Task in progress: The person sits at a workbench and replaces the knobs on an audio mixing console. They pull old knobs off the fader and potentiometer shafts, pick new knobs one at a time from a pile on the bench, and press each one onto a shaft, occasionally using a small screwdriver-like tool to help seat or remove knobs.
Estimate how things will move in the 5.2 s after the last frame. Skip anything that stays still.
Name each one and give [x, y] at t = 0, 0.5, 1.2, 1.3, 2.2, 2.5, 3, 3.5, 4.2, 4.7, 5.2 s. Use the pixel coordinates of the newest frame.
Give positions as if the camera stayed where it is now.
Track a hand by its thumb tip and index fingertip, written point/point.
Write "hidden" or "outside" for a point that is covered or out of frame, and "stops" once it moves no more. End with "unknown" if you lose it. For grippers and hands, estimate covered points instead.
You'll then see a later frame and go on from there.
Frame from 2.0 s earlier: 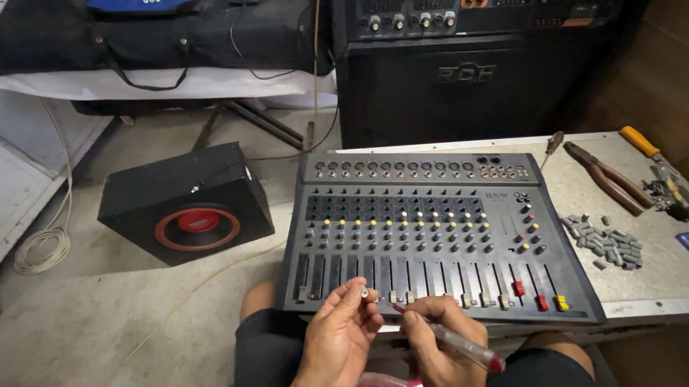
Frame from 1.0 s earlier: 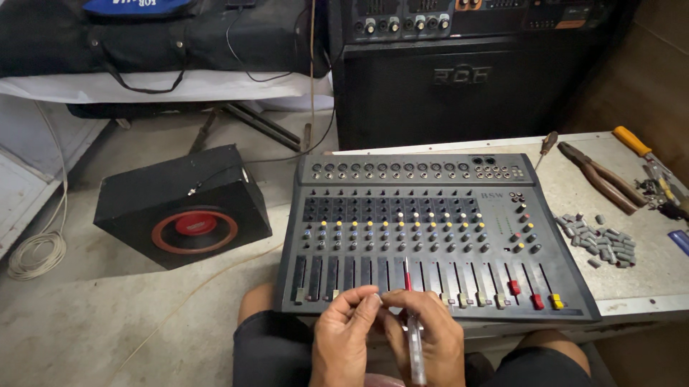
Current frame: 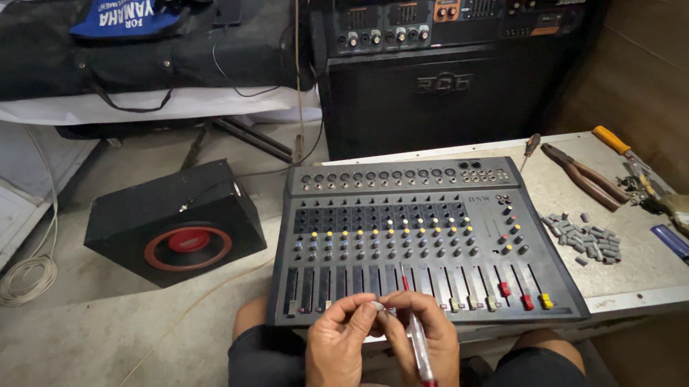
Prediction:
clear screwdriver with red cap: [416, 331] [420, 302] [407, 268] [407, 269] [408, 275] stops
small gray knob with white top: [379, 307] [388, 277] hidden hidden hidden hidden hidden [373, 234] stops
left hand: [369, 306]/[374, 298] [382, 278]/[387, 272] [366, 226]/[366, 222] [369, 227]/[369, 223] [372, 234]/[374, 227] [373, 234]/[376, 228] [369, 235]/[378, 229] [372, 236]/[374, 228] stops
right hand: [386, 315]/[391, 300] [392, 284]/[399, 275] [391, 252]/[396, 246] [391, 254]/[397, 248] [393, 259]/[398, 252] stops

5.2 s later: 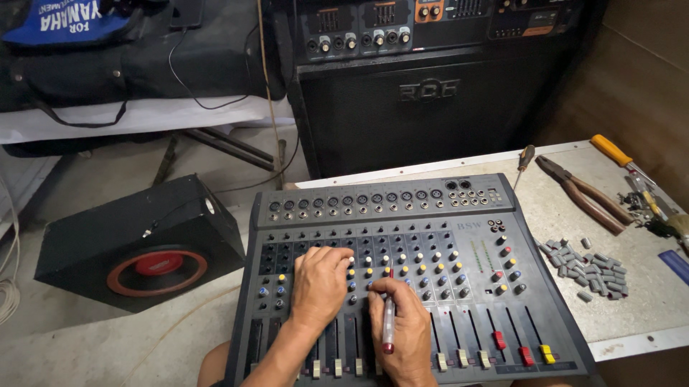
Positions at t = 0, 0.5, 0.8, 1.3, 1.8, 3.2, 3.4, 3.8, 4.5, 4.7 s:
clear screwdriver with red cap: [389, 313] [390, 313] [390, 313] [392, 314] [389, 313] [396, 313] [406, 319] [421, 352] [407, 353] [407, 353]
small gray knob with white top: [351, 260] [352, 261] [353, 261] [356, 262] [352, 260] [353, 264] [350, 277] [346, 298] [352, 300] [353, 300]
left hand: [349, 259]/[349, 254] [350, 262]/[350, 257] [351, 262]/[351, 258] [353, 264]/[355, 258] [351, 261]/[351, 258] [346, 268]/[346, 260] [343, 278]/[348, 270] [337, 302]/[346, 295] [342, 300]/[352, 290] [345, 299]/[353, 290]
right hand: [373, 293]/[378, 287] [372, 293]/[378, 286] [373, 294]/[379, 286] [376, 295]/[380, 288] [372, 293]/[378, 286] [377, 291]/[381, 276] [382, 297]/[383, 284] [383, 327]/[388, 318] [373, 328]/[373, 321] [372, 328]/[373, 321]

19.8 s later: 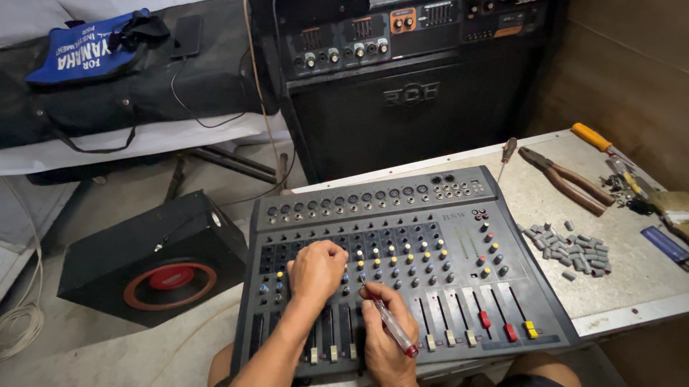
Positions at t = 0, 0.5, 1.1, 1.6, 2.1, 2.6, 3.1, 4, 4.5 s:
clear screwdriver with red cap: [391, 322] [391, 323] [393, 324] [392, 323] [392, 324] [393, 323] [393, 324] [439, 329] [467, 315]
right hand: [369, 301]/[370, 287] [370, 302]/[371, 286] [370, 302]/[370, 288] [370, 302]/[371, 287] [370, 303]/[371, 288] [369, 302]/[371, 287] [371, 303]/[371, 288] [415, 297]/[416, 282] [452, 290]/[451, 275]

